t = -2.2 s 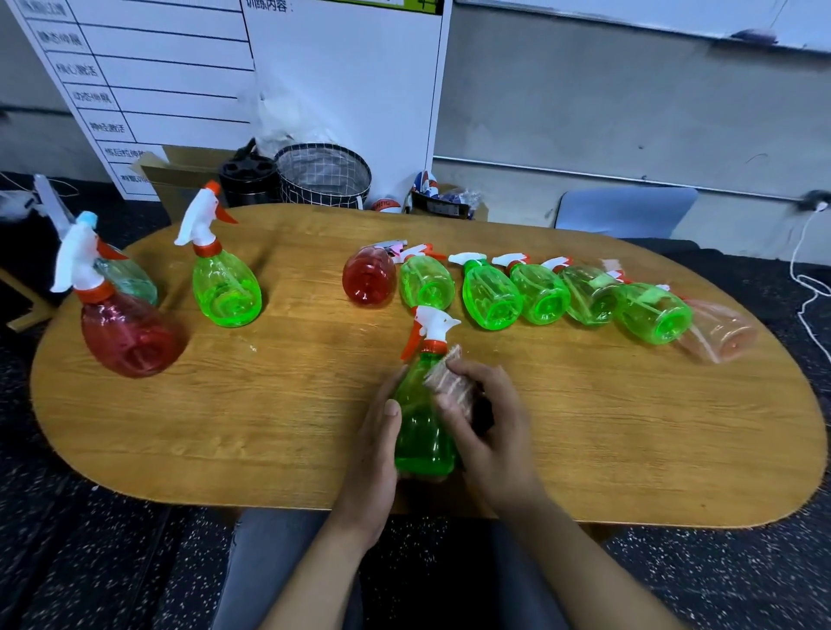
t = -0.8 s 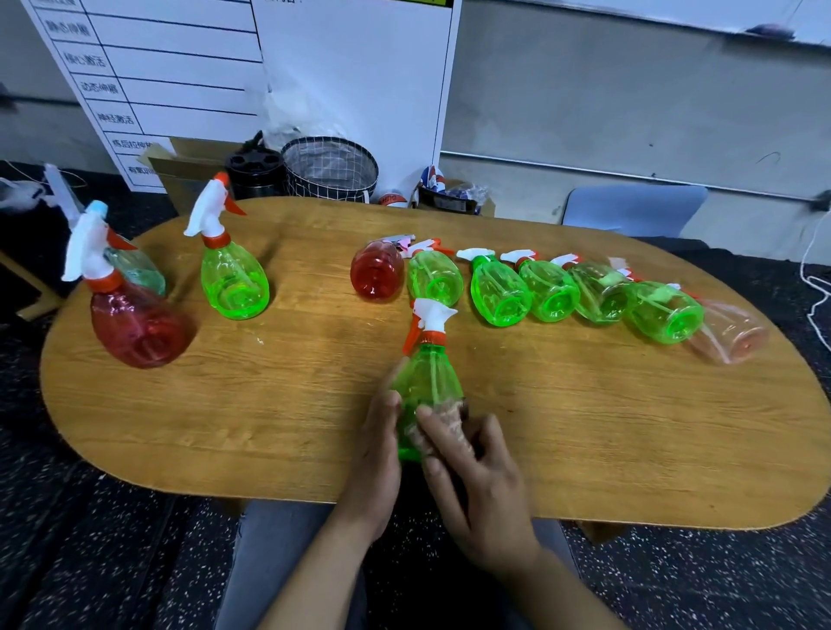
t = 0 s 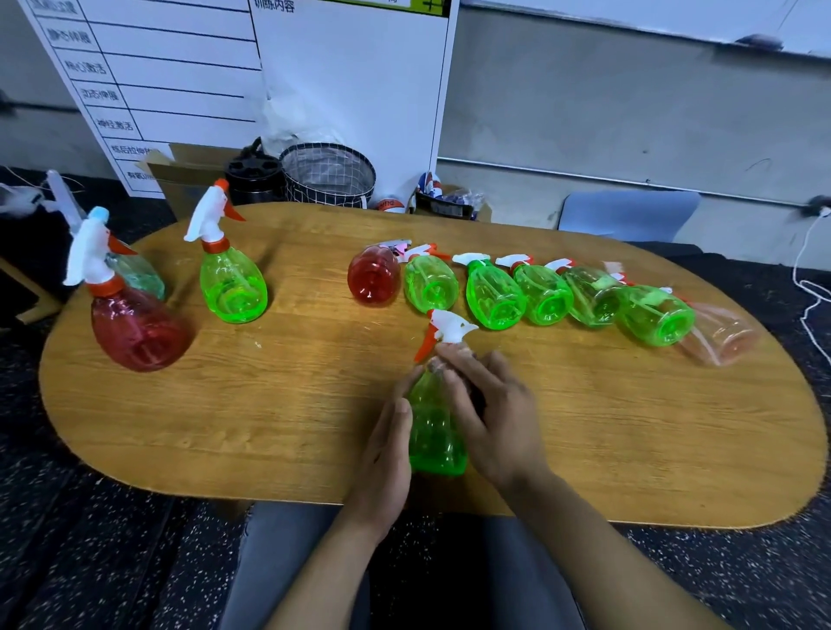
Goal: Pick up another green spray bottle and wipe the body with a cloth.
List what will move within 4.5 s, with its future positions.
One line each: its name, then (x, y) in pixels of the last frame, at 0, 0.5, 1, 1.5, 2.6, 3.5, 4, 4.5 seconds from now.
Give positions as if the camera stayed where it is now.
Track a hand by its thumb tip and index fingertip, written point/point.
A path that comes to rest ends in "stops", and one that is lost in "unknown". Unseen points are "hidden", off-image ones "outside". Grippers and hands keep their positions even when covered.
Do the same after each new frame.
green spray bottle with white and orange trigger: (434, 403) (431, 390) (434, 397) (426, 387) (424, 391) (433, 396) stops
brown checked cloth: (460, 364) (486, 399) (474, 382) (423, 450) (440, 402) (458, 430) (469, 416) (483, 427)
left hand: (403, 400)/(422, 373) (436, 403)/(416, 364) (403, 397)/(417, 364) (395, 390)/(407, 358) (396, 394)/(410, 364) (401, 397)/(417, 364) (397, 397)/(413, 363) (445, 415)/(418, 365)
right hand: (452, 370)/(445, 339) (477, 390)/(473, 365) (469, 384)/(470, 357) (409, 483)/(400, 439) (425, 429)/(418, 392) (444, 456)/(438, 419) (449, 426)/(446, 401) (489, 391)/(478, 383)

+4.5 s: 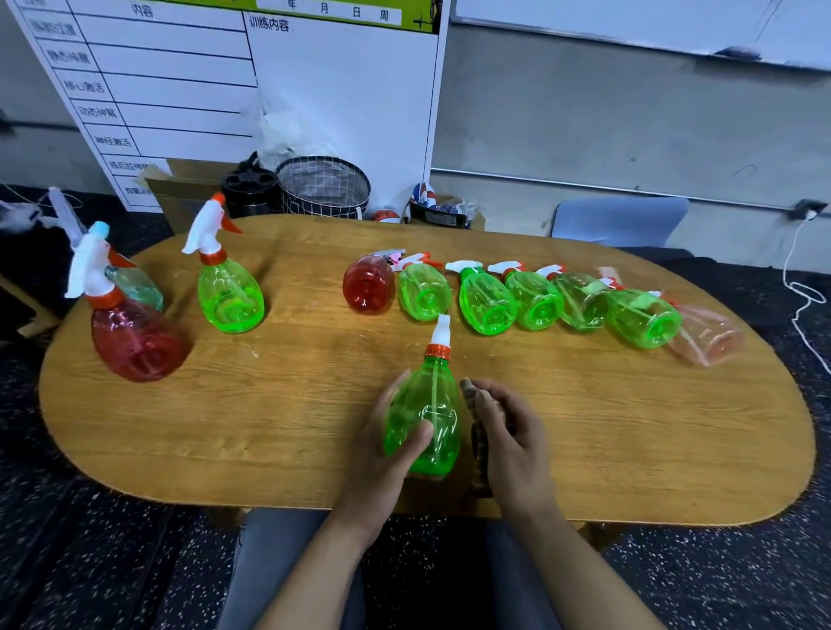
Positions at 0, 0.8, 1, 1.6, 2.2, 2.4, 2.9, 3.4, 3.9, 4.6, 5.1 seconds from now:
brown checked cloth: (476, 429) (436, 394) (426, 446) (424, 457) (424, 442) (439, 444) (474, 416) (435, 406) (447, 381) (455, 384) (463, 451)
left hand: (438, 417)/(412, 370) (392, 409)/(407, 375) (392, 402)/(408, 370) (393, 405)/(410, 373) (392, 405)/(406, 375) (396, 402)/(408, 376) (404, 409)/(402, 365) (407, 410)/(412, 373) (399, 405)/(407, 366) (398, 410)/(409, 370) (421, 416)/(402, 367)
right hand: (481, 394)/(471, 386) (428, 428)/(416, 395) (419, 479)/(401, 450) (416, 492)/(397, 461) (413, 479)/(396, 447) (427, 480)/(413, 445) (462, 417)/(465, 392) (418, 433)/(410, 393) (433, 383)/(425, 349) (434, 381)/(432, 352) (439, 454)/(445, 423)

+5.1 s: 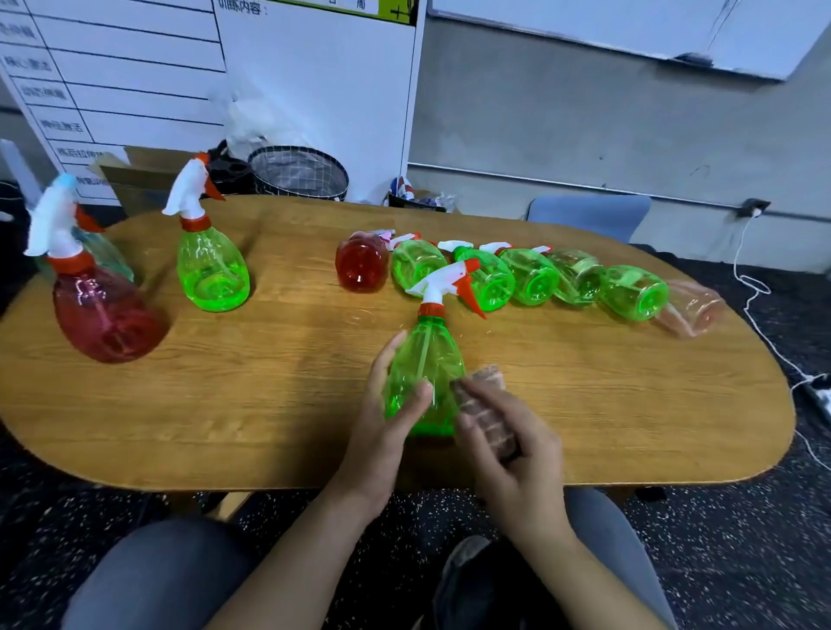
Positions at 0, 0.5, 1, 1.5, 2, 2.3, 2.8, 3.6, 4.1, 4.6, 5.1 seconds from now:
green spray bottle with white and orange trigger: (426, 361) (436, 362) (434, 367) (444, 367) (438, 363) (427, 362) (429, 359) (430, 367) (439, 369) (431, 361) (440, 365)
brown checked cloth: (486, 410) (481, 349) (461, 350) (478, 349) (471, 374) (458, 359) (499, 384) (460, 349) (474, 340) (474, 399) (477, 366)
left hand: (440, 376)/(410, 334) (407, 379)/(421, 343) (415, 370)/(423, 333) (418, 371)/(427, 332) (416, 369)/(425, 332) (409, 372)/(421, 333) (443, 378)/(416, 329) (406, 371)/(417, 336) (404, 372)/(421, 336) (440, 380)/(417, 337) (443, 385)/(423, 336)
right hand: (460, 415)/(464, 384) (459, 336)/(462, 309) (441, 356)/(436, 327) (462, 347)/(455, 321) (451, 396)/(437, 363) (435, 375)/(426, 342) (480, 380)/(477, 354) (443, 358)/(434, 332) (457, 340)/(447, 316) (448, 415)/(452, 365) (483, 365)/(470, 339)

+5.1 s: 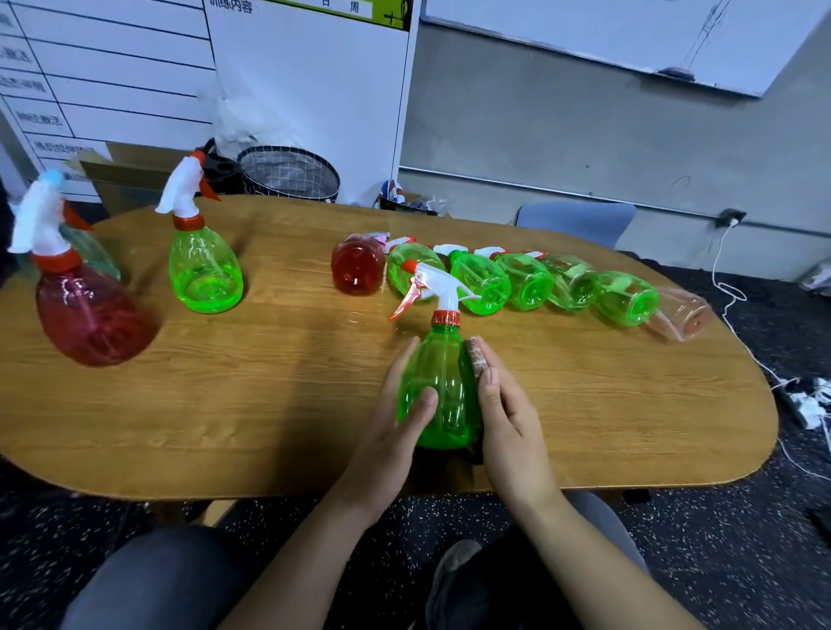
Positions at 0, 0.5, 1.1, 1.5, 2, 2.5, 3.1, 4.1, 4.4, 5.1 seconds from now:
green spray bottle with white and orange trigger: (441, 369) (441, 375) (445, 378) (450, 382) (452, 383) (449, 380) (449, 381) (448, 382) (442, 367) (436, 349)
brown checked cloth: (478, 370) (509, 330) (475, 315) (490, 285) (450, 284) (470, 302) (520, 291) (490, 288) (511, 346) (481, 395)
left hand: (446, 389)/(423, 340) (469, 421)/(427, 345) (467, 420)/(431, 350) (474, 425)/(440, 349) (477, 428)/(442, 353) (470, 424)/(440, 351) (474, 424)/(444, 350) (475, 427)/(442, 350) (467, 413)/(426, 337) (397, 356)/(404, 333)
right hand: (484, 369)/(470, 342) (495, 332)/(495, 304) (462, 321)/(454, 305) (472, 286)/(469, 268) (442, 301)/(437, 283) (462, 316)/(455, 297) (500, 289)/(495, 275) (462, 282)/(459, 281) (508, 316)/(495, 313) (483, 372)/(469, 353)

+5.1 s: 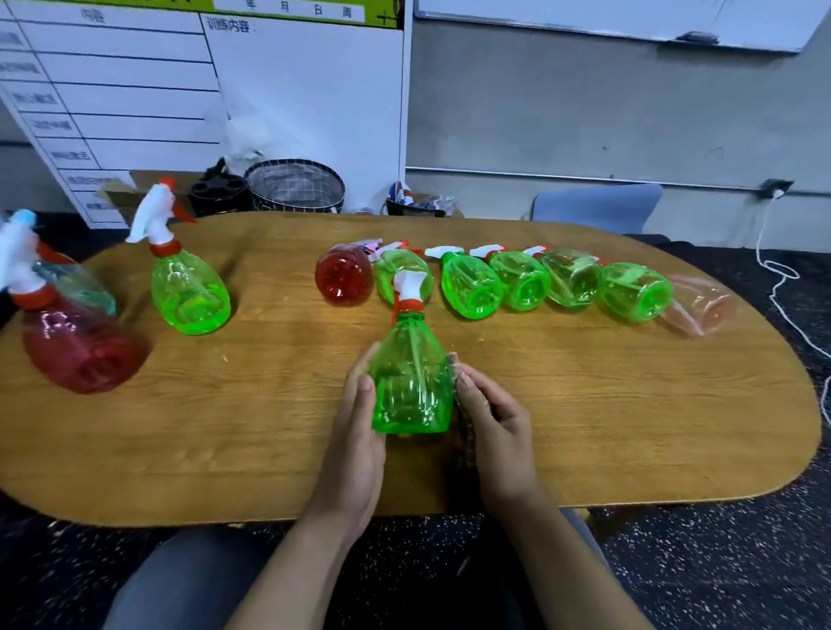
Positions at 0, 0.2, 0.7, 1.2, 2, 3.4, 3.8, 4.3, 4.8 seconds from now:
green spray bottle with white and orange trigger: (412, 362) (411, 362) (401, 365) (406, 369) (400, 381) stops
brown checked cloth: (462, 409) (462, 407) (452, 403) (454, 400) (433, 333) (437, 292) (468, 286) (472, 299) (475, 285)
left hand: (367, 373)/(380, 346) (367, 380)/(380, 349) (409, 387)/(378, 339) (384, 384)/(384, 348) (432, 419)/(385, 346) stops
right hand: (462, 384)/(451, 364) (463, 381)/(453, 361) (453, 384)/(446, 362) (457, 392)/(449, 369) (419, 345)/(416, 319) (424, 302)/(423, 281) (454, 285)/(454, 264) (458, 303)/(457, 281) (458, 279)/(459, 263)

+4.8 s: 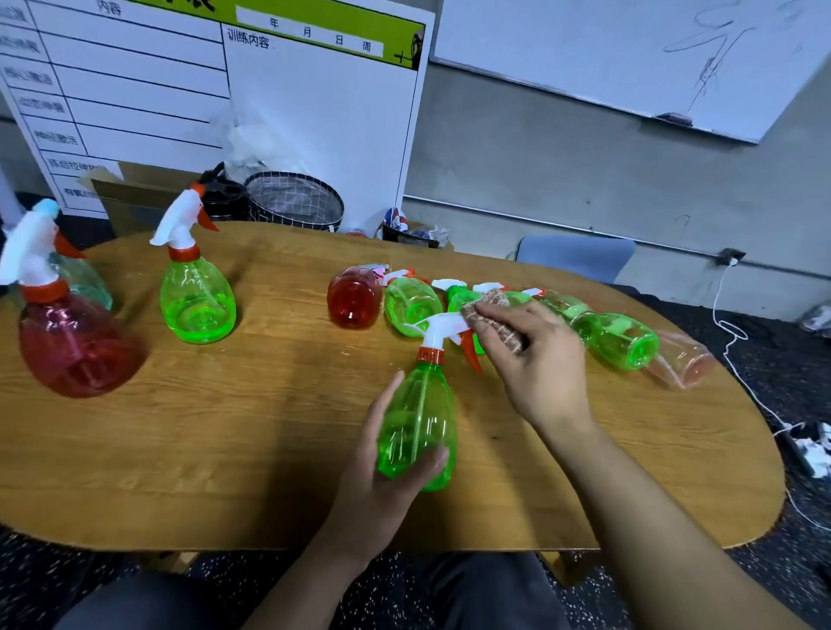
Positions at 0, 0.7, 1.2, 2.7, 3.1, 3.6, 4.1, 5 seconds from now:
green spray bottle with white and orange trigger: (419, 410) (419, 407) (401, 406) (402, 399) (390, 397) (337, 385) (188, 360) (199, 307)
brown checked cloth: (497, 325) (476, 384) (473, 405) (460, 407) (432, 423) (435, 380) (288, 411) (274, 353)
left hand: (450, 458)/(406, 374) (452, 476)/(403, 371) (435, 451)/(386, 360) (430, 444)/(381, 359) (419, 440)/(369, 354) (376, 428)/(312, 346) (216, 406)/(177, 365) (236, 346)/(157, 284)
right hand: (482, 318)/(482, 302) (454, 385)/(446, 367) (452, 414)/(452, 393) (443, 421)/(440, 400) (421, 441)/(415, 423) (411, 374)/(410, 353) (272, 378)/(263, 369) (276, 347)/(274, 337)

